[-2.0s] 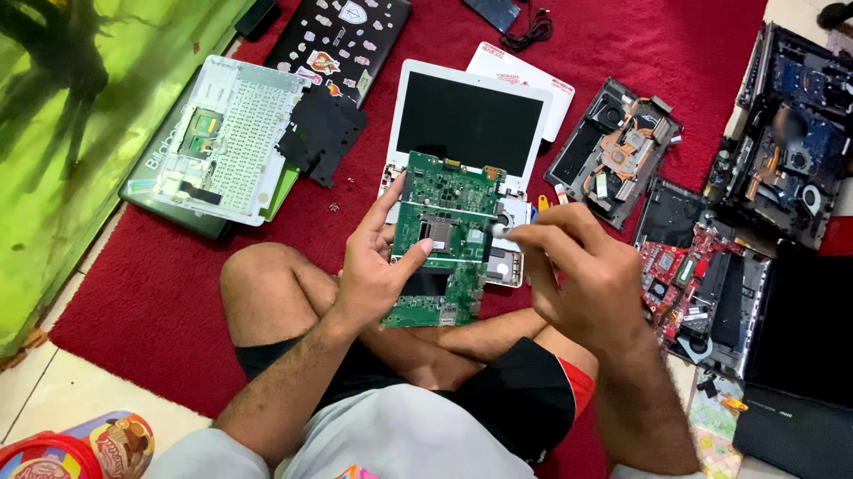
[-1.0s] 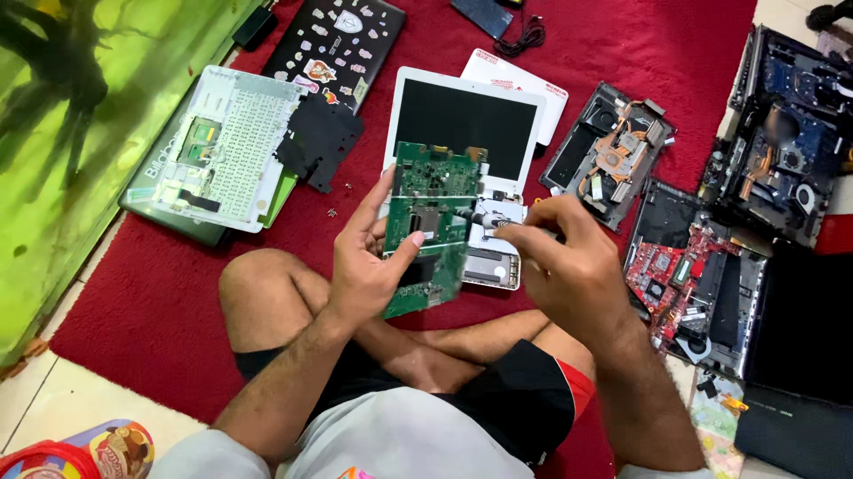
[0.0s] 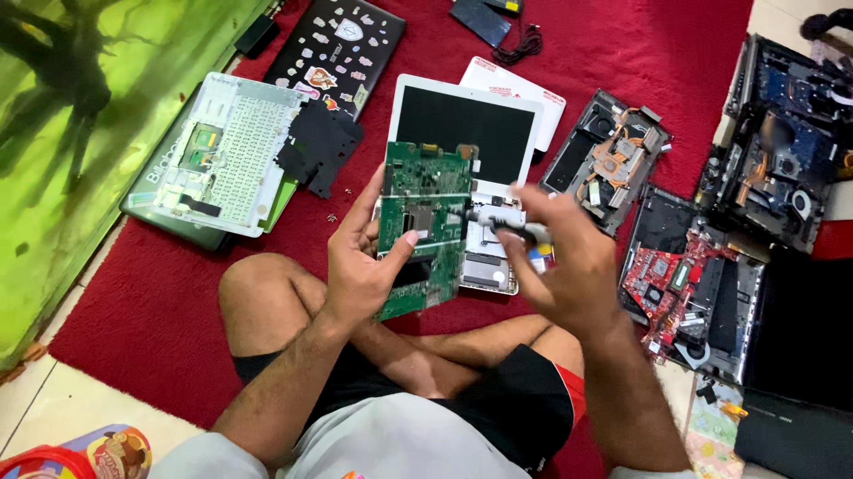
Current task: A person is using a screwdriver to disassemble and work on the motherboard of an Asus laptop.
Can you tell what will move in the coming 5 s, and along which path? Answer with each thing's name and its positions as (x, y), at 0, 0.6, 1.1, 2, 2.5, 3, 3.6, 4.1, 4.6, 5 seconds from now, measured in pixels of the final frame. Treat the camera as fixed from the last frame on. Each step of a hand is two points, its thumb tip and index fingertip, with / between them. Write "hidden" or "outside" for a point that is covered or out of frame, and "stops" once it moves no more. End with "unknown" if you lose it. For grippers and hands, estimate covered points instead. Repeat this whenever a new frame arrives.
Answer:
green laptop motherboard: (424, 229) (426, 229) (424, 226) (420, 220) (423, 220) (425, 226) (439, 230) (444, 230) (445, 234) (451, 241)
black and silver screwdriver: (504, 226) (503, 228) (498, 223) (492, 242) (489, 241) (482, 245) (476, 233) (477, 231) (467, 240) (464, 245)
left hand: (403, 237)/(370, 174) (409, 237)/(380, 174) (406, 230)/(376, 169) (415, 223)/(397, 185) (417, 223)/(402, 191) (420, 228)/(405, 193) (434, 233)/(424, 198) (438, 236)/(427, 197) (440, 237)/(432, 202) (445, 242)/(436, 205)
right hand: (504, 226)/(506, 203) (507, 224)/(509, 199) (497, 237)/(504, 203) (498, 245)/(497, 245) (501, 247)/(498, 246) (492, 246)/(487, 254) (484, 234)/(481, 232) (485, 233)/(484, 233) (491, 249)/(468, 264) (486, 261)/(473, 275)

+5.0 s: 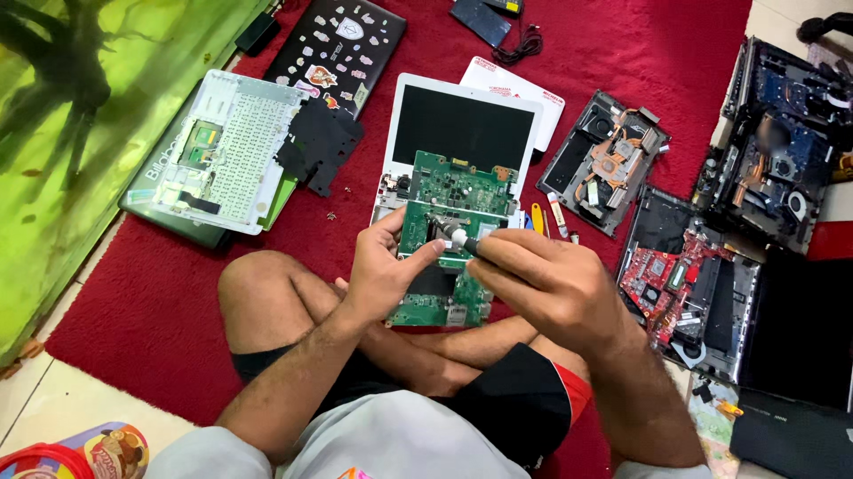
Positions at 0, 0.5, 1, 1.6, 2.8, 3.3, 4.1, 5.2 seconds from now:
green laptop motherboard: (452, 239) (446, 233) (449, 228) (445, 225) (432, 206) (352, 165) (382, 174) (387, 177)
black and silver screwdriver: (467, 242) (481, 229) (482, 222) (471, 251) (488, 221) (482, 269) (532, 235) (530, 245)
yellow plastic scraper: (537, 218) (537, 218) (537, 218) (537, 218) (537, 218) (537, 218) (537, 218) (571, 215)
left hand: (446, 241)/(438, 203) (444, 239)/(437, 202) (437, 237)/(428, 197) (435, 244)/(426, 190) (425, 228)/(419, 180) (344, 167)/(326, 147) (359, 173)/(360, 162) (366, 175)/(367, 162)
right hand: (489, 259)/(476, 273) (494, 233)/(493, 231) (492, 229)/(491, 226) (482, 257)/(482, 254) (489, 234)/(487, 227) (487, 281)/(484, 264) (531, 240)/(532, 243) (530, 238)/(535, 230)

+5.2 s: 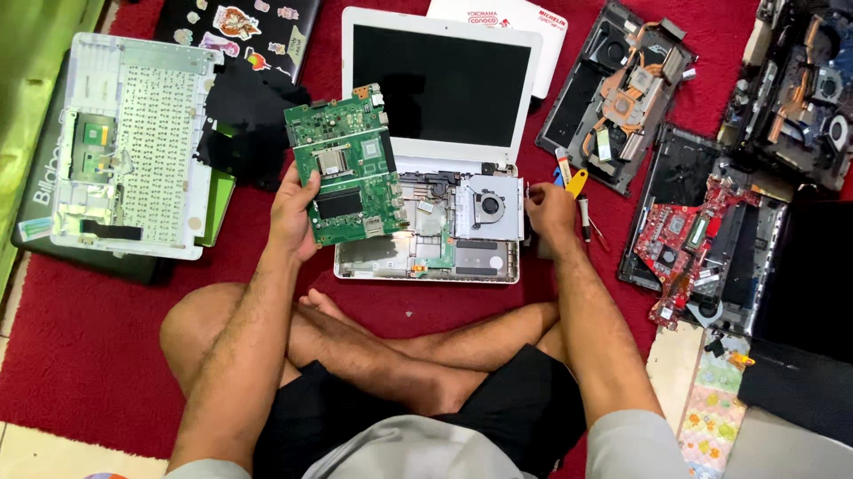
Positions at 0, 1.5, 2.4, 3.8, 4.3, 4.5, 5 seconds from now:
green laptop motherboard: (344, 168) (393, 225) (379, 125) (389, 222) stops
left hand: (317, 171)/(315, 150) (339, 198)/(347, 189) (351, 185)/(340, 164) (342, 210)/(348, 192) (345, 213)/(348, 191) (359, 212)/(347, 188) (397, 253)/(404, 213)
right hand: (525, 202)/(530, 191) (427, 242)/(441, 209) (402, 200)/(432, 182) (411, 225)/(426, 201) (405, 226)/(424, 205) (404, 229)/(423, 225) (429, 217)/(430, 199)

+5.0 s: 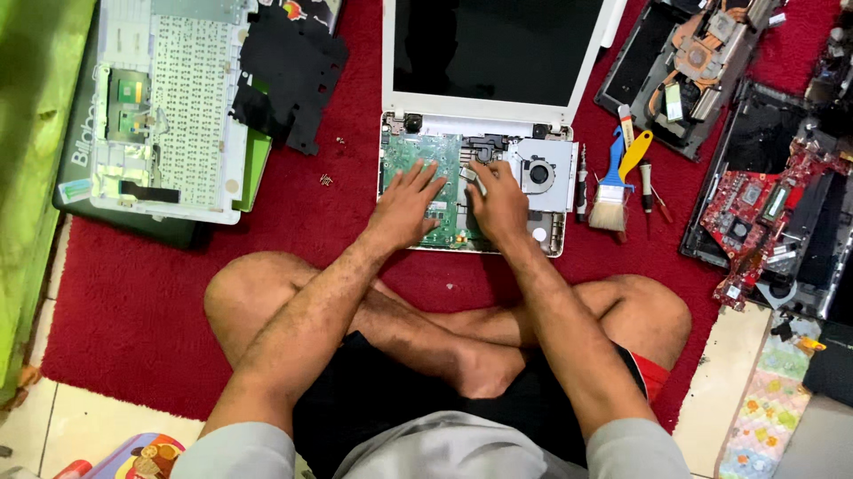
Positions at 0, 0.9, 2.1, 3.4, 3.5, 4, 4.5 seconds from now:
right hand: (471, 187)/(472, 167) (468, 141)/(468, 140) (461, 139)/(463, 139) (470, 180)/(473, 163) (473, 177)/(476, 158) (464, 172)/(472, 154) (461, 171)/(469, 156)

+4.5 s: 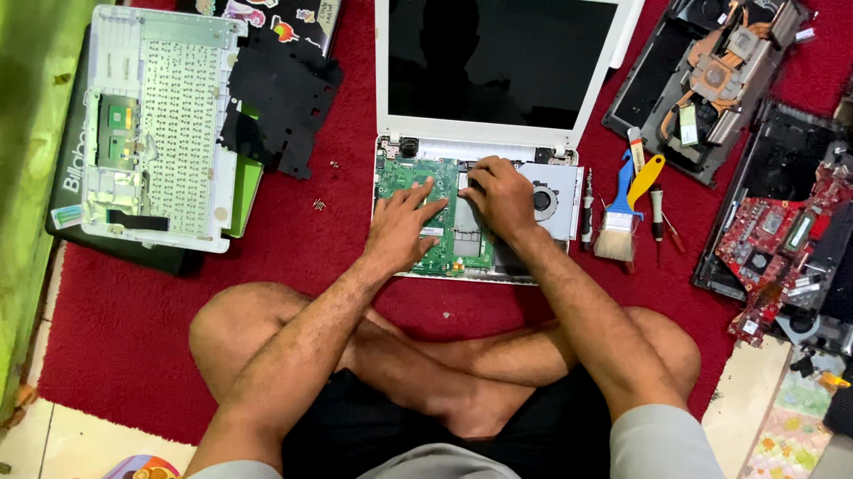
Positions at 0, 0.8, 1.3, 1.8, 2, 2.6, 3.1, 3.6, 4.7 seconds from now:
black and silver screwdriver: (586, 212) (586, 200) (600, 186) (615, 181) (597, 174) (449, 180) (450, 178) (462, 175) (419, 152)
left hand: (436, 244)/(447, 207) (417, 206)/(421, 183) (327, 163)/(326, 157) (318, 157)/(320, 159) (311, 147)/(317, 148) (404, 157)/(405, 150) (407, 162)/(404, 151) (404, 166)/(405, 157) (401, 183)/(406, 165)
right hand: (462, 191)/(470, 177) (582, 196)/(583, 177) (603, 193)/(608, 176) (606, 191)/(614, 170) (596, 199)/(602, 147) (461, 182)/(463, 169) (463, 180)/(465, 171) (478, 167)/(477, 166) (430, 146)/(434, 141)

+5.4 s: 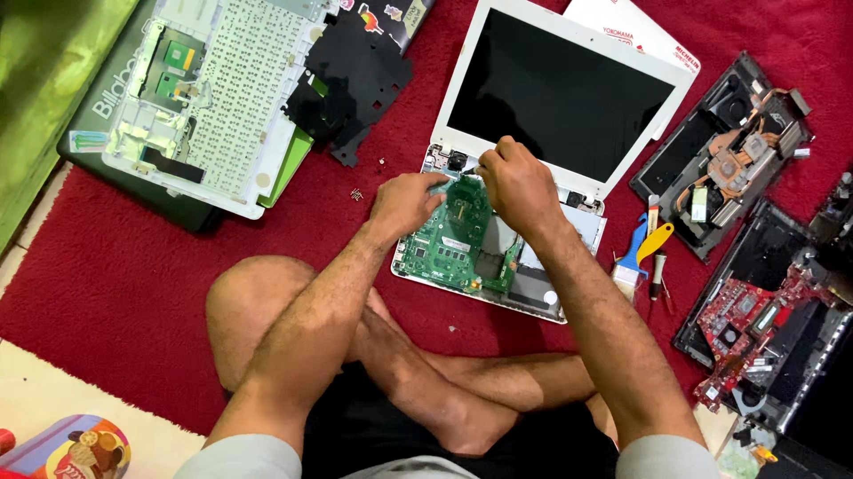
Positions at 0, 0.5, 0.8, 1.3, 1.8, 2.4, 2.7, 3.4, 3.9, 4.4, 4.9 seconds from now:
left hand: (441, 197)/(447, 182) (443, 199)/(448, 183) (440, 192)/(445, 177) (430, 177)/(435, 166) (375, 162)/(375, 159) (374, 154)/(374, 158) (367, 132)/(370, 146) (430, 163)/(431, 166) (431, 163)/(432, 166) (432, 166)/(435, 173) (437, 175)/(438, 169)
right hand: (481, 167)/(487, 168) (471, 165)/(480, 160) (482, 171)/(468, 140) (479, 158)/(482, 157) (477, 174)/(473, 144) (475, 165)/(467, 136) (480, 170)/(470, 131) (477, 170)/(473, 146) (474, 161)/(477, 150) (473, 171)/(463, 140) (475, 163)/(474, 153)

